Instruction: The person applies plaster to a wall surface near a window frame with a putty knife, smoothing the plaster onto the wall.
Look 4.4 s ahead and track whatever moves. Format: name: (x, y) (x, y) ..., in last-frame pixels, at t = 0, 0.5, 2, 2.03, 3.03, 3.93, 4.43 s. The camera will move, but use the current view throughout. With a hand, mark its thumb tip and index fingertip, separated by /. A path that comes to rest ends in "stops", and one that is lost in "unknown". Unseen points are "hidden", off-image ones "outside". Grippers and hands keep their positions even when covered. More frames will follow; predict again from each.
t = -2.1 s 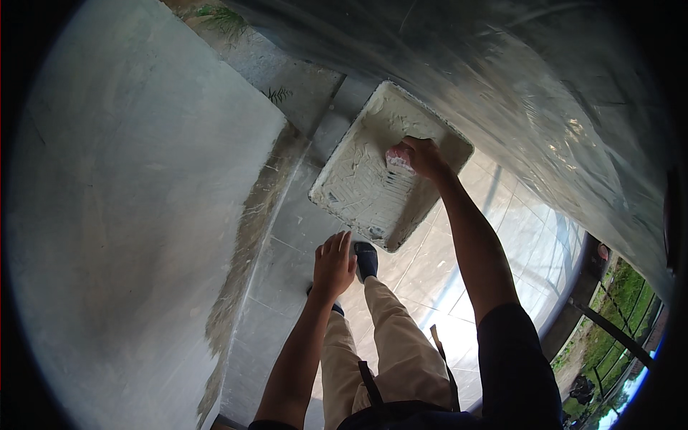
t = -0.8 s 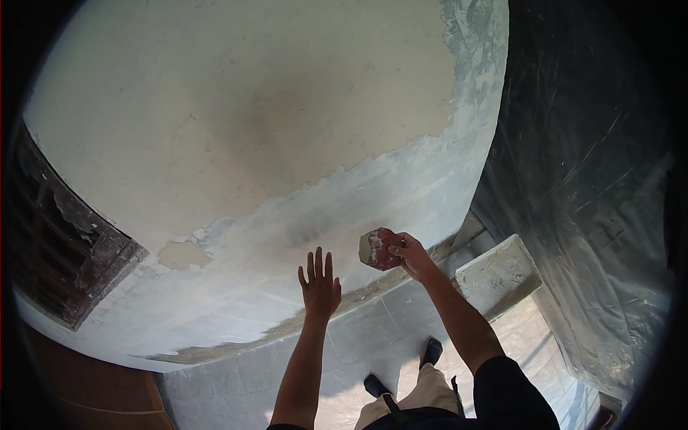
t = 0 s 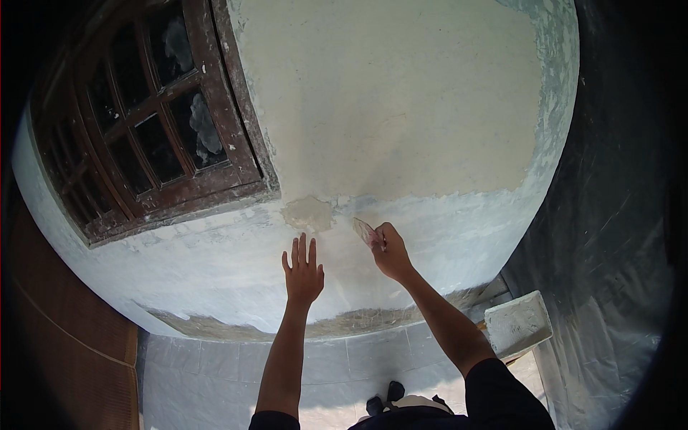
red plastic putty knife: (368, 233) (349, 222) (372, 234) (365, 239) (340, 197) (345, 194) (343, 200)
left hand: (322, 267)/(313, 240) (311, 245)/(300, 222) (300, 218)/(278, 192) (300, 220)/(278, 194) (343, 228)/(304, 192) unknown
right hand: (376, 242)/(379, 238) (355, 243)/(356, 241) (370, 249)/(368, 245) (368, 251)/(366, 247) (358, 196)/(339, 183) (361, 194)/(350, 180) (362, 202)/(353, 186)

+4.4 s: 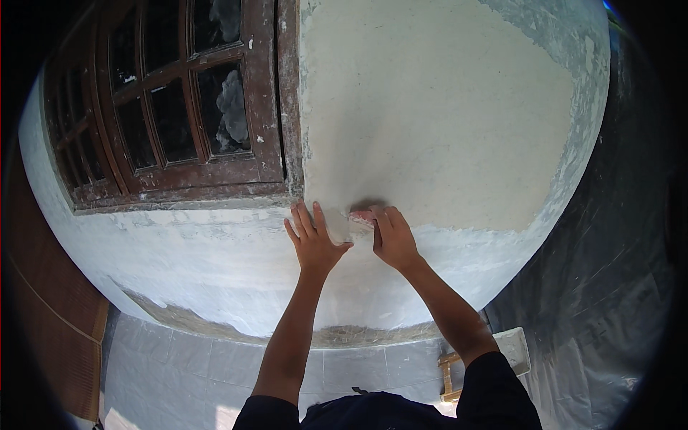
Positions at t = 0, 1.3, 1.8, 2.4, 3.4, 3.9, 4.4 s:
red plastic putty knife: (362, 218) (384, 216) (358, 215) (358, 203) (359, 213) (365, 205) (353, 210)
right hand: (381, 223)/(377, 206) (393, 223)/(401, 208) (376, 218)/(363, 201) (377, 204)/(367, 189) (379, 209)/(372, 195) (382, 205)/(379, 189) (371, 215)/(358, 207)

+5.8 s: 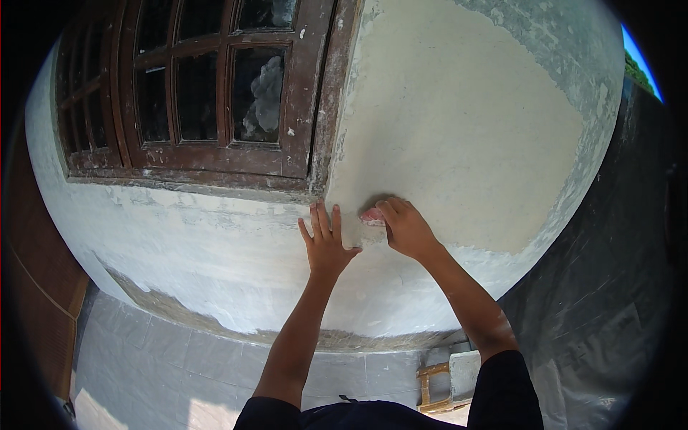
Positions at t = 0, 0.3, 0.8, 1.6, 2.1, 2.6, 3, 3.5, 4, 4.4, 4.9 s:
red plastic putty knife: (373, 217) (378, 215) (377, 218) (376, 221) (410, 228) (389, 233) (398, 237) (386, 235) (375, 233) (390, 238) (381, 234)
right hand: (388, 218)/(379, 207) (395, 214)/(389, 201) (395, 217)/(388, 204) (391, 224)/(389, 209) (416, 236)/(426, 230) (394, 242)/(405, 235) (401, 244)/(413, 238) (391, 243)/(402, 236) (385, 242)/(397, 234) (393, 245)/(406, 240) (391, 242)/(402, 235)

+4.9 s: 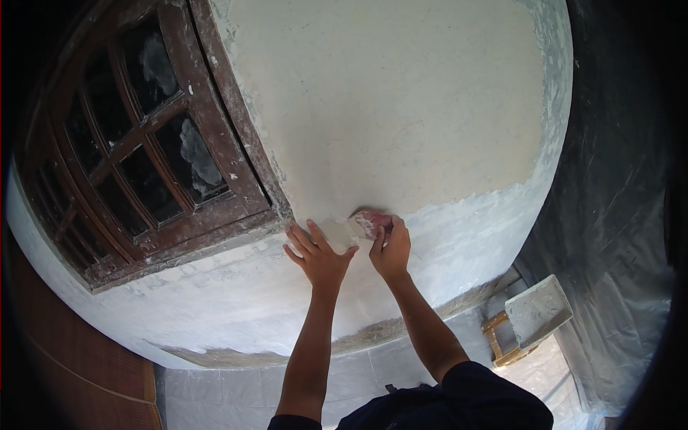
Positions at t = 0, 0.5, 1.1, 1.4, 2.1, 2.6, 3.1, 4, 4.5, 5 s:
red plastic putty knife: (369, 225) (355, 230) (361, 225) (364, 222) (392, 215) (390, 219) (400, 229) (500, 286) (539, 309) (544, 323)
right hand: (382, 229)/(390, 217) (374, 230)/(375, 218) (374, 228)/(377, 216) (377, 225)/(381, 213) (395, 222)/(406, 213) (401, 222)/(412, 214) (411, 233)/(418, 227) (507, 289)/(513, 288) (544, 314)/(549, 313) (548, 326)/(551, 323)

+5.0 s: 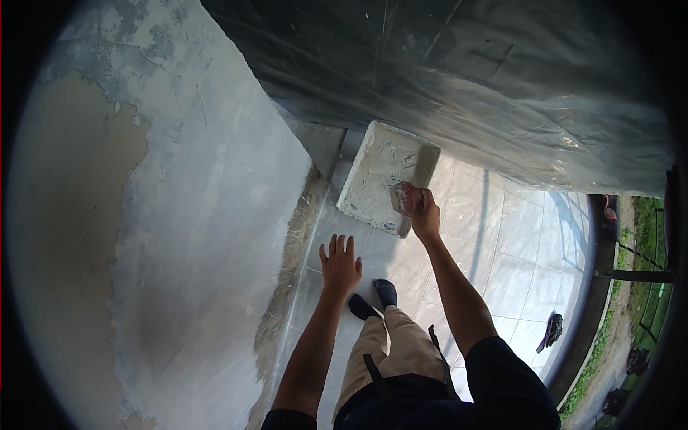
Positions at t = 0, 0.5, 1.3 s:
red plastic putty knife: (407, 199) (407, 185) (380, 166)
right hand: (416, 199)/(418, 190) (416, 185)/(411, 178) (392, 167)/(380, 163)

